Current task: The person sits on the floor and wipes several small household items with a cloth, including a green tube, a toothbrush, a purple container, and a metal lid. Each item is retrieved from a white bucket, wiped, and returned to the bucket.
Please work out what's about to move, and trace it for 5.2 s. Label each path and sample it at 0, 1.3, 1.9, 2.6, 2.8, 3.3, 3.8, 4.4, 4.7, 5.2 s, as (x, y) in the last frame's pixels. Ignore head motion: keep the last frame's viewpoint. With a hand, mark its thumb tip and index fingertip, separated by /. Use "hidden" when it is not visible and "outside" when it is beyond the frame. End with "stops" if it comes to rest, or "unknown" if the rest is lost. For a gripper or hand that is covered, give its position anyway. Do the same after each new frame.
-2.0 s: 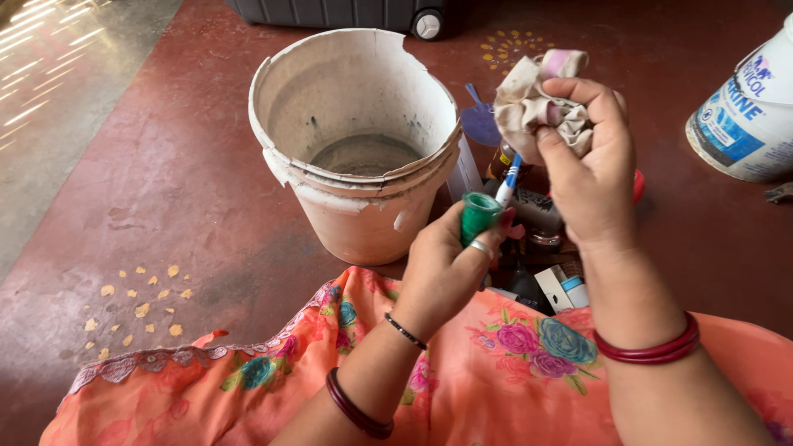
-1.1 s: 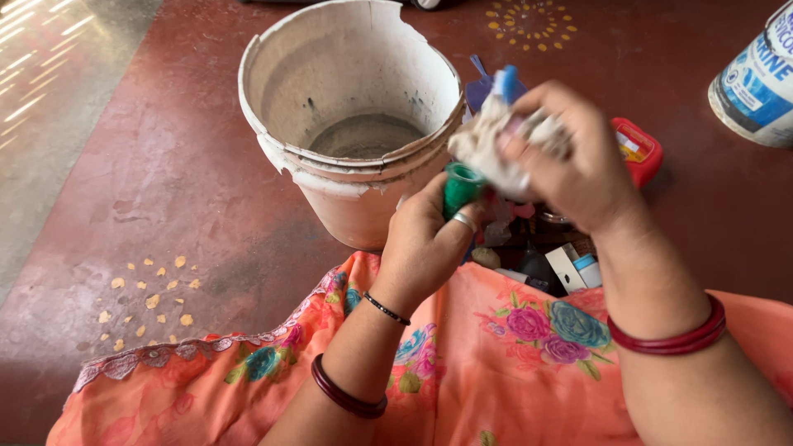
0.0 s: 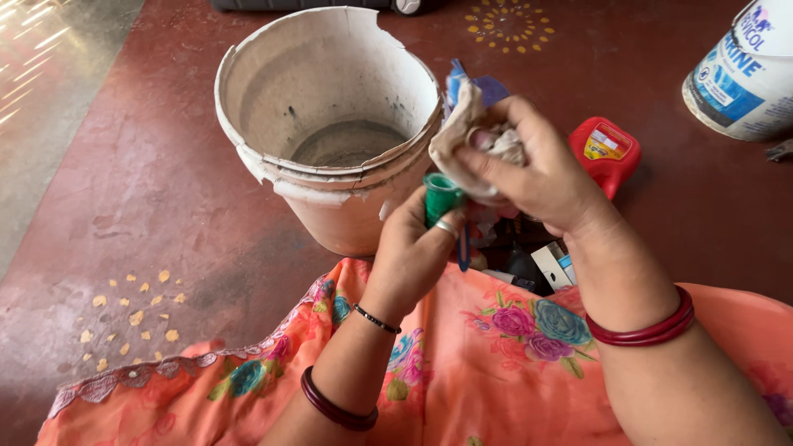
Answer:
cream wiping cloth: (473, 142) (529, 94) (506, 116) (518, 116) (505, 137) (530, 177) (505, 170) (486, 169) (503, 119) (489, 122)
green plastic tube: (440, 201) (462, 209) (443, 197) (460, 210) (464, 213) (475, 204) (474, 188) (473, 168) (472, 155) (490, 172)
blue and white toothbrush: (460, 167) (499, 141) (483, 159) (492, 169) (487, 174) (528, 203) (510, 260) hidden hidden hidden
left hand: (462, 208)/(470, 195) (487, 210)/(493, 207) (472, 194)/(478, 206) (492, 217)/(489, 211) (492, 219)/(492, 211) (499, 203)/(503, 197) (478, 192)/(487, 194) (467, 184)/(478, 165) (486, 176)/(477, 145) (470, 177)/(495, 188)
right hand: (472, 147)/(471, 123) (525, 93)/(518, 88) (517, 116)/(503, 89) (513, 117)/(526, 87) (498, 158)/(507, 124) (522, 187)/(542, 155) (519, 164)/(525, 138) (488, 171)/(501, 129) (516, 129)/(495, 118) (514, 144)/(482, 150)

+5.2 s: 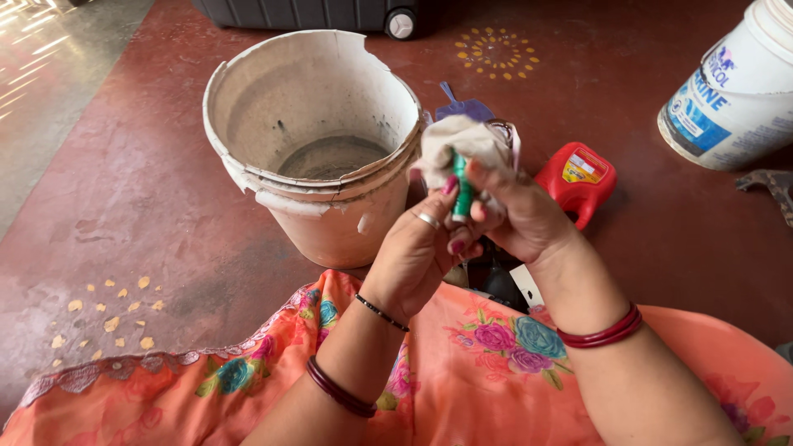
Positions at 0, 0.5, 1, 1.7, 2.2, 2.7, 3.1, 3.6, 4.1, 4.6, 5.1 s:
cream wiping cloth: (461, 144) (466, 151) (484, 124) (504, 143) (501, 159) (450, 176) (440, 179) (447, 179) (442, 196) (429, 207) (439, 197)
green plastic tube: (462, 188) (454, 191) (445, 172) (453, 170) (479, 192) (439, 210) (436, 208) (442, 216) (414, 214) (405, 182) (389, 205)
left hand: (444, 192)/(467, 203) (471, 209)/(456, 203) (421, 187)/(449, 205) (428, 185)/(460, 215) (446, 188)/(475, 217) (408, 183)/(435, 216) (401, 188)/(408, 186) (407, 182)/(405, 152) (399, 168)/(410, 138) (389, 171)/(403, 144) (350, 169)/(395, 167)
right hand: (482, 164)/(456, 168) (512, 130)/(461, 137) (486, 146)/(475, 150) (510, 130)/(487, 126) (508, 137)/(487, 125) (454, 172)/(446, 149) (465, 170)/(439, 167) (462, 168)/(442, 155) (437, 193)/(423, 182) (413, 196)/(401, 203) (423, 190)/(426, 171)

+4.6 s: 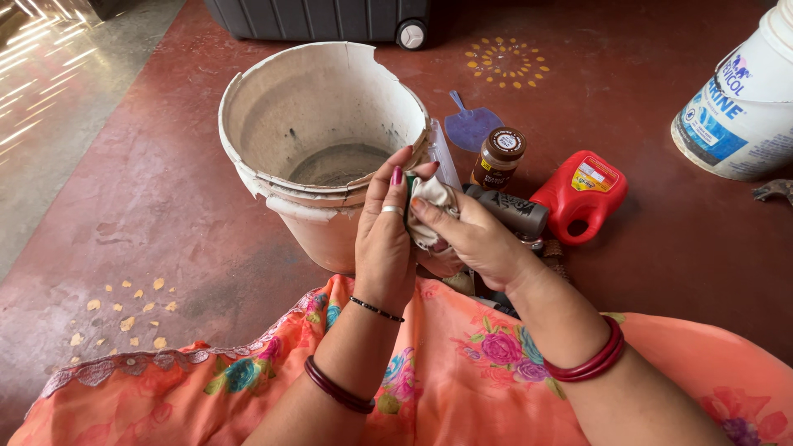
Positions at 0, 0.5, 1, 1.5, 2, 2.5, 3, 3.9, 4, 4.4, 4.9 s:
cream wiping cloth: (434, 213) (443, 203) (419, 210) (416, 213) (439, 204) (423, 204) (427, 206) (434, 202) (439, 198) (438, 202) (462, 186)
green plastic tube: (410, 188) (395, 211) (390, 210) (386, 209) (398, 186) (394, 214) (402, 203) (389, 182) (404, 226) (400, 183) (391, 209)
left hand: (394, 177)/(409, 150) (357, 175)/(400, 173) (369, 175)/(412, 173) (357, 181)/(398, 178) (408, 186)/(412, 184) (367, 179)/(409, 174) (377, 181)/(396, 164) (396, 177)/(410, 171) (391, 174)/(420, 167) (407, 178)/(407, 171) (362, 179)/(393, 170)
right hand: (418, 202)/(406, 209) (428, 196)/(431, 177) (406, 214)/(405, 203) (404, 222)/(411, 185) (412, 218)/(428, 171) (418, 212)/(414, 184) (405, 222)/(414, 175) (413, 222)/(435, 167) (415, 213)/(429, 170) (409, 225)/(433, 165) (458, 176)/(459, 154)

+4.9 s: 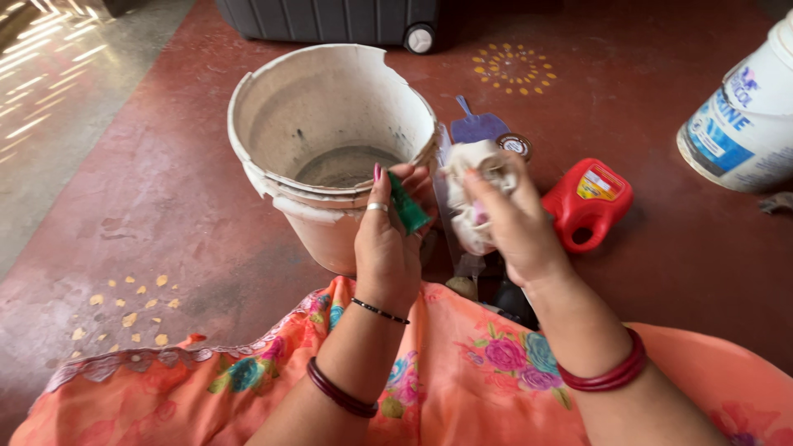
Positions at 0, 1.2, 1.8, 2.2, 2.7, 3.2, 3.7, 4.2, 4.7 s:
cream wiping cloth: (477, 186) (466, 174) (479, 165) (505, 171) (518, 167) (505, 175) (506, 177) (493, 190) (491, 210)
green plastic tube: (406, 207) (446, 232) (454, 206) (479, 173) (487, 171) (486, 188) (487, 183) (508, 242) (485, 255)
chipped white bucket: (335, 157) (335, 157) (335, 157) (335, 157) (335, 157) (335, 157) (335, 157) (340, 165) (351, 163)
left hand: (378, 177)/(409, 168) (437, 193)/(466, 205) (469, 223)/(463, 181) (483, 204)/(461, 180) (481, 206)/(480, 200) (457, 195)/(479, 226) (482, 208)/(478, 220) (435, 203)/(417, 154) (425, 234)/(427, 236)
right hand: (474, 176)/(475, 155) (461, 179)/(475, 157) (469, 170)/(463, 158) (526, 145)/(491, 148) (533, 132)/(488, 146) (536, 142)/(491, 140) (521, 148)/(482, 148) (488, 204)/(498, 209) (490, 214)/(498, 225)

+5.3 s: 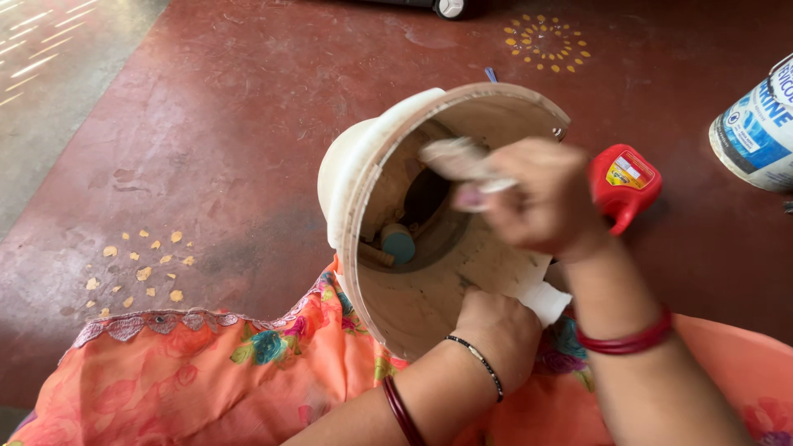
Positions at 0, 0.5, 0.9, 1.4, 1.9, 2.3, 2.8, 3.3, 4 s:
cream wiping cloth: (465, 171) (414, 241) (409, 186) (406, 159) (380, 135) (428, 127) (592, 215) (630, 196) (549, 174)
chipped white bucket: (440, 223) (434, 224) (426, 224) (430, 220) (403, 193) (364, 161) (387, 119) (408, 126) (408, 126)
small purple container with orange label: hidden hidden hidden hidden hidden (390, 121) (558, 156) (538, 220) (524, 224)
left hand: (519, 356)/(518, 344) (495, 362)/(499, 339) (489, 370)/(465, 323) (469, 326)/(447, 293) (475, 338)/(462, 319) (446, 291)/(434, 285) (473, 207)/(460, 127) (563, 255)/(542, 186) (549, 249)/(525, 190)
right hand: (489, 181)/(490, 184) (438, 247)/(411, 220) (427, 194)/(408, 153) (395, 168)/(422, 148) (378, 155)/(388, 117) (407, 159)/(419, 87) (601, 155)/(552, 175) (703, 135)/(627, 136) (563, 174)/(554, 160)

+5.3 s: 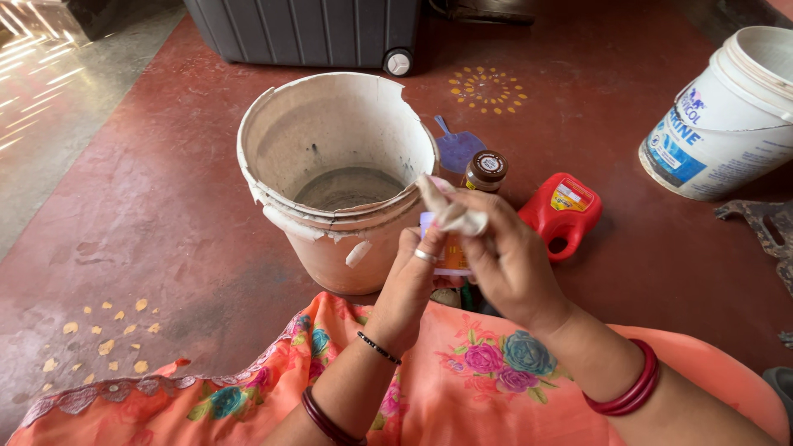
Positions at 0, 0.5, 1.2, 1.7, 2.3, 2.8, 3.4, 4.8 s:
cream wiping cloth: (451, 211) (445, 217) (451, 222) (465, 222) (471, 216) (505, 211) (518, 214) (481, 231)
small purple container with orange label: (446, 245) (436, 252) (432, 249) (449, 240) (452, 246) (451, 218) (467, 248) (443, 232)
left hand: (426, 224)/(444, 233) (410, 208)/(448, 229) (405, 207)/(451, 229) (474, 261)/(447, 215) (476, 270)/(457, 214) (444, 230)/(437, 193) (490, 274)/(469, 223) (425, 220)/(440, 213)
right hand: (464, 227)/(455, 194) (450, 260)/(453, 220) (451, 260)/(466, 234) (487, 210)/(459, 193) (489, 207)/(459, 199) (507, 208)/(495, 210) (492, 212)/(508, 175) (482, 243)/(479, 201)

